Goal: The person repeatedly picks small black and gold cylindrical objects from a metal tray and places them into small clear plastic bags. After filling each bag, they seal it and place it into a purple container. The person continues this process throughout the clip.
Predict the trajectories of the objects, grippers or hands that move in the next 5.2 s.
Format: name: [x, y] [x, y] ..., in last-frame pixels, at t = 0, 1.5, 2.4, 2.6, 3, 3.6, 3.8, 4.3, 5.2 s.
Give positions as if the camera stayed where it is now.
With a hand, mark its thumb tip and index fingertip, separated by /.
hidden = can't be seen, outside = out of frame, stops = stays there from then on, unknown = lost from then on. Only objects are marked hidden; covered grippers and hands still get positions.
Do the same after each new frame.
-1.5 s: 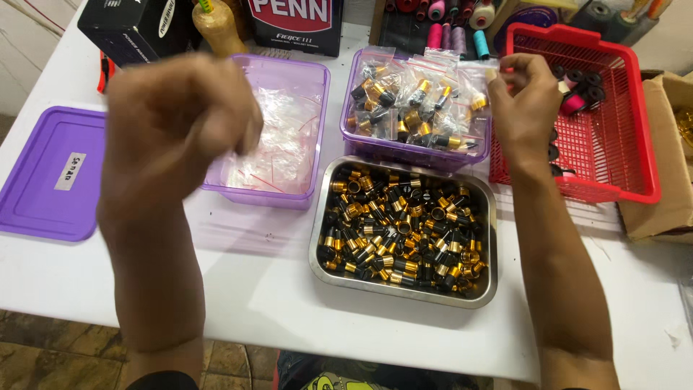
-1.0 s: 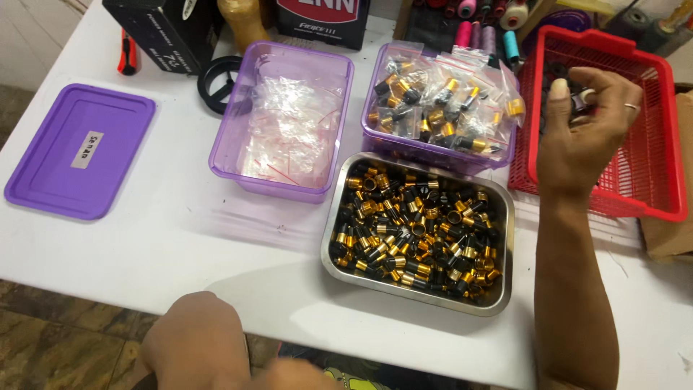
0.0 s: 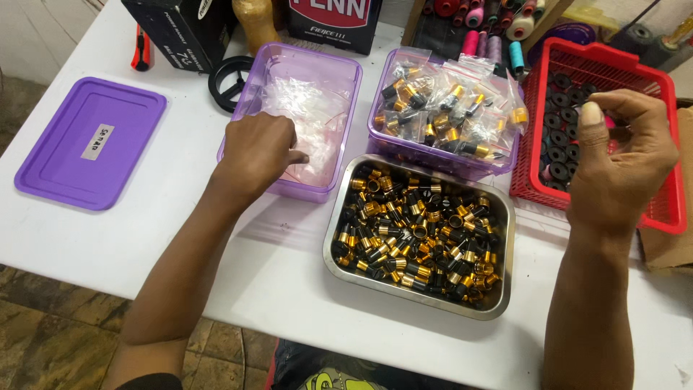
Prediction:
small clear zip bag: hidden [447, 203] [447, 196] [453, 201] [438, 207] [437, 215] [443, 228] [458, 202] [457, 176]
left hand: [303, 159]/[282, 154] [460, 178]/[458, 169] [464, 170]/[467, 161] [468, 174]/[466, 168] [471, 186]/[465, 180] [472, 207]/[470, 198] [463, 211]/[470, 200] [455, 193]/[453, 182] [459, 178]/[456, 174]
right hand: [588, 106]/[593, 101] [476, 177]/[490, 166] [469, 183]/[478, 172] [471, 190]/[477, 172] [463, 203]/[467, 185] [475, 219]/[467, 209] [476, 219]/[467, 215] [493, 216]/[484, 206] [438, 219]/[440, 208]

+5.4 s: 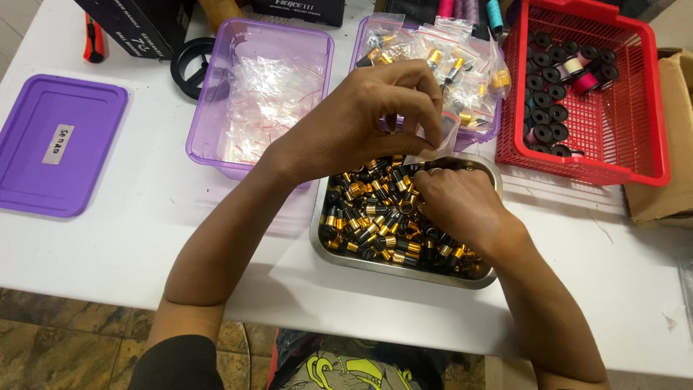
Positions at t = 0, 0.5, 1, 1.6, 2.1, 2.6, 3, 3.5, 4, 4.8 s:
small clear zip bag: [435, 141] [441, 176] [435, 201] [441, 197] [448, 168] [462, 146] [463, 145] [457, 145] [458, 149] [456, 157]
black and gold cylindrical part: hidden [510, 139] [469, 168] [468, 163] [442, 180] [451, 162] [452, 157] [452, 156] [449, 161] [451, 167]
left hand: [437, 150]/[434, 148] [440, 177]/[446, 166] [446, 191]/[447, 183] [459, 175]/[458, 169] [454, 154]/[463, 128] [458, 134]/[455, 128] [459, 134]/[453, 130] [460, 137]/[452, 132] [461, 135]/[456, 130] [467, 135]/[457, 137]
right hand: [426, 202]/[431, 189] [505, 165]/[515, 127] [474, 185]/[473, 150] [468, 160]/[466, 143] [465, 168]/[472, 154] [494, 131]/[505, 127] [495, 130]/[502, 138] [484, 132]/[491, 137] [475, 136]/[482, 139] [472, 138]/[475, 141]

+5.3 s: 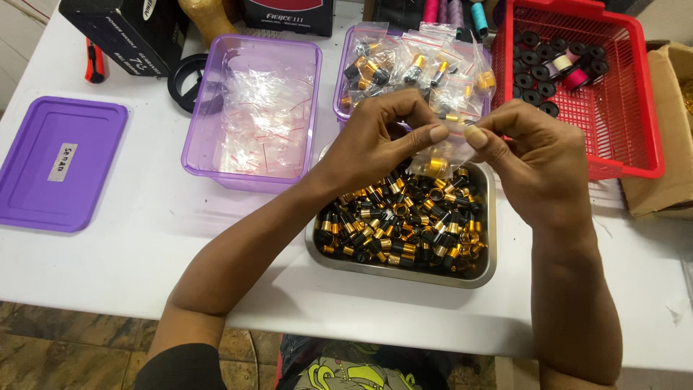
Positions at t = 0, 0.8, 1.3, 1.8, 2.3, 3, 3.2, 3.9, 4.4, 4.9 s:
small clear zip bag: [443, 153] [431, 171] [451, 141] [455, 168] [448, 156] [447, 173] [457, 166] [466, 135] [467, 59] [460, 68]
black and gold cylindrical part: [436, 166] [436, 152] [436, 144] [445, 178] [434, 169] [441, 183] [453, 178] [457, 167] [456, 76] [461, 79]
left hand: [447, 135]/[435, 139] [443, 135]/[458, 130] [439, 126]/[427, 126] [444, 164]/[445, 149] [451, 148]/[450, 141] [449, 164]/[444, 159] [457, 166]/[448, 144] [450, 173]/[449, 176] [351, 105]/[362, 98] [299, 72]/[299, 69]
right hand: [463, 135]/[468, 136] [456, 166]/[463, 151] [486, 134]/[497, 123] [467, 160]/[472, 132] [461, 167]/[461, 158] [468, 182]/[463, 177] [475, 165]/[472, 167] [462, 162]/[455, 125] [456, 73]/[469, 65] [472, 52]/[463, 53]

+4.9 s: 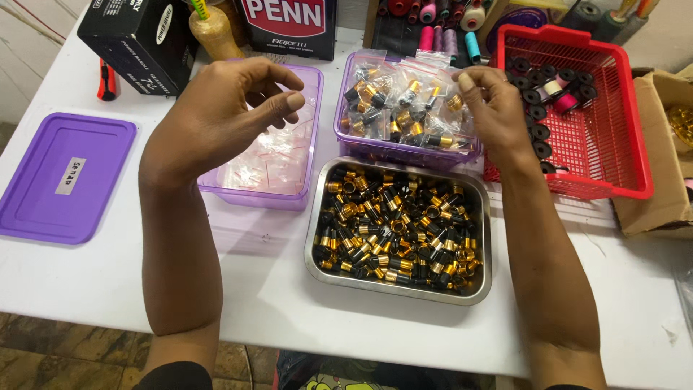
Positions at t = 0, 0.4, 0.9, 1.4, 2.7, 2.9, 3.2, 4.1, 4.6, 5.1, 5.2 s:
clear zip bag with a black and gold part: hidden hidden hidden [501, 44] [432, 73] stops
left hand: [303, 98]/[303, 94] [301, 111]/[304, 99] [297, 129]/[300, 105] [288, 128]/[288, 103] [244, 121]/[245, 125] [260, 126]/[248, 146] [276, 167]/[245, 168] [249, 130]/[250, 122] [268, 134]/[267, 98] [243, 147]/[225, 132] [247, 152]/[219, 141]
right hand: [465, 79]/[457, 79] [489, 124]/[488, 125] [477, 145]/[483, 142] [489, 46]/[501, 58] [507, 79]/[478, 51] [559, 69]/[520, 49] [629, 63]/[581, 54] [457, 141]/[456, 126] [452, 172]/[447, 146] [441, 196]/[430, 160] [440, 197]/[428, 161]

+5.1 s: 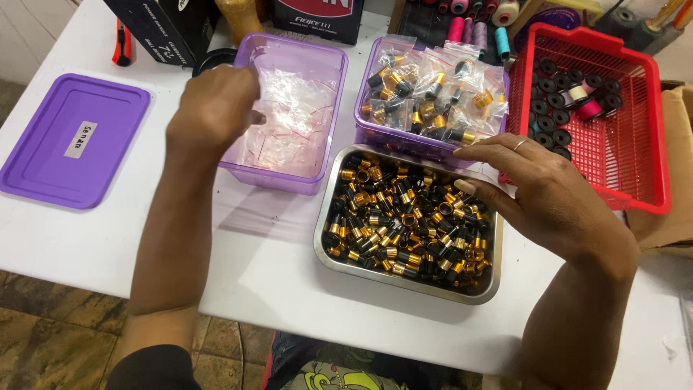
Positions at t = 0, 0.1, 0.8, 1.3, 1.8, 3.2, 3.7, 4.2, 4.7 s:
small clear zip bag: hidden hidden hidden [283, 104] [310, 106] [459, 163] [441, 176] [444, 178] [443, 186]
left hand: [261, 125]/[245, 107] [265, 131]/[237, 116] [267, 110]/[257, 60] [275, 95]/[279, 59] [282, 99]/[297, 65] [477, 147]/[471, 143] [456, 153]/[449, 150] [453, 149]/[462, 142] [459, 154]/[443, 157]
right hand: [466, 192]/[458, 153] [465, 192]/[456, 154] [464, 198]/[456, 158] [462, 195]/[452, 158] [462, 197]/[449, 159] [480, 149]/[503, 129] [462, 164]/[470, 149] [467, 160]/[471, 149] [467, 162]/[472, 159]

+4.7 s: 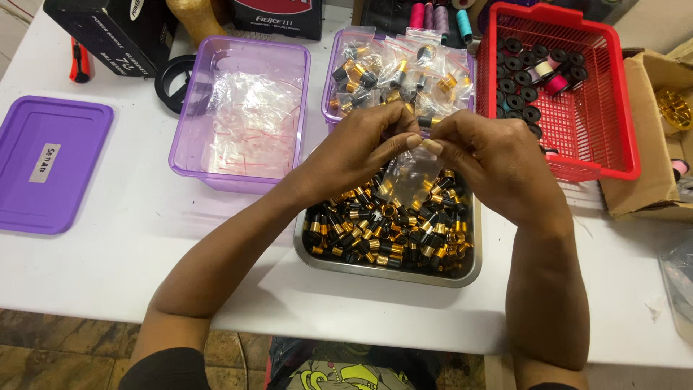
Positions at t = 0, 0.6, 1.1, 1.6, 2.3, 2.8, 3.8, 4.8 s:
small clear zip bag: [409, 173] [394, 182] [398, 184] [397, 182] [404, 179] [401, 187] [407, 191] [424, 162]
left hand: [421, 140]/[406, 145] [418, 133]/[425, 147] [423, 150]/[416, 156] [420, 167]/[414, 160] [418, 171]/[413, 162] [414, 181]/[411, 170] [415, 190]/[413, 182] [423, 162]/[424, 138]
right hand: [430, 147]/[435, 144] [428, 181]/[426, 169] [425, 183]/[414, 168] [425, 179]/[434, 166] [463, 173]/[465, 176] [458, 158]/[460, 168] [431, 166]/[427, 163] [440, 178]/[438, 150]

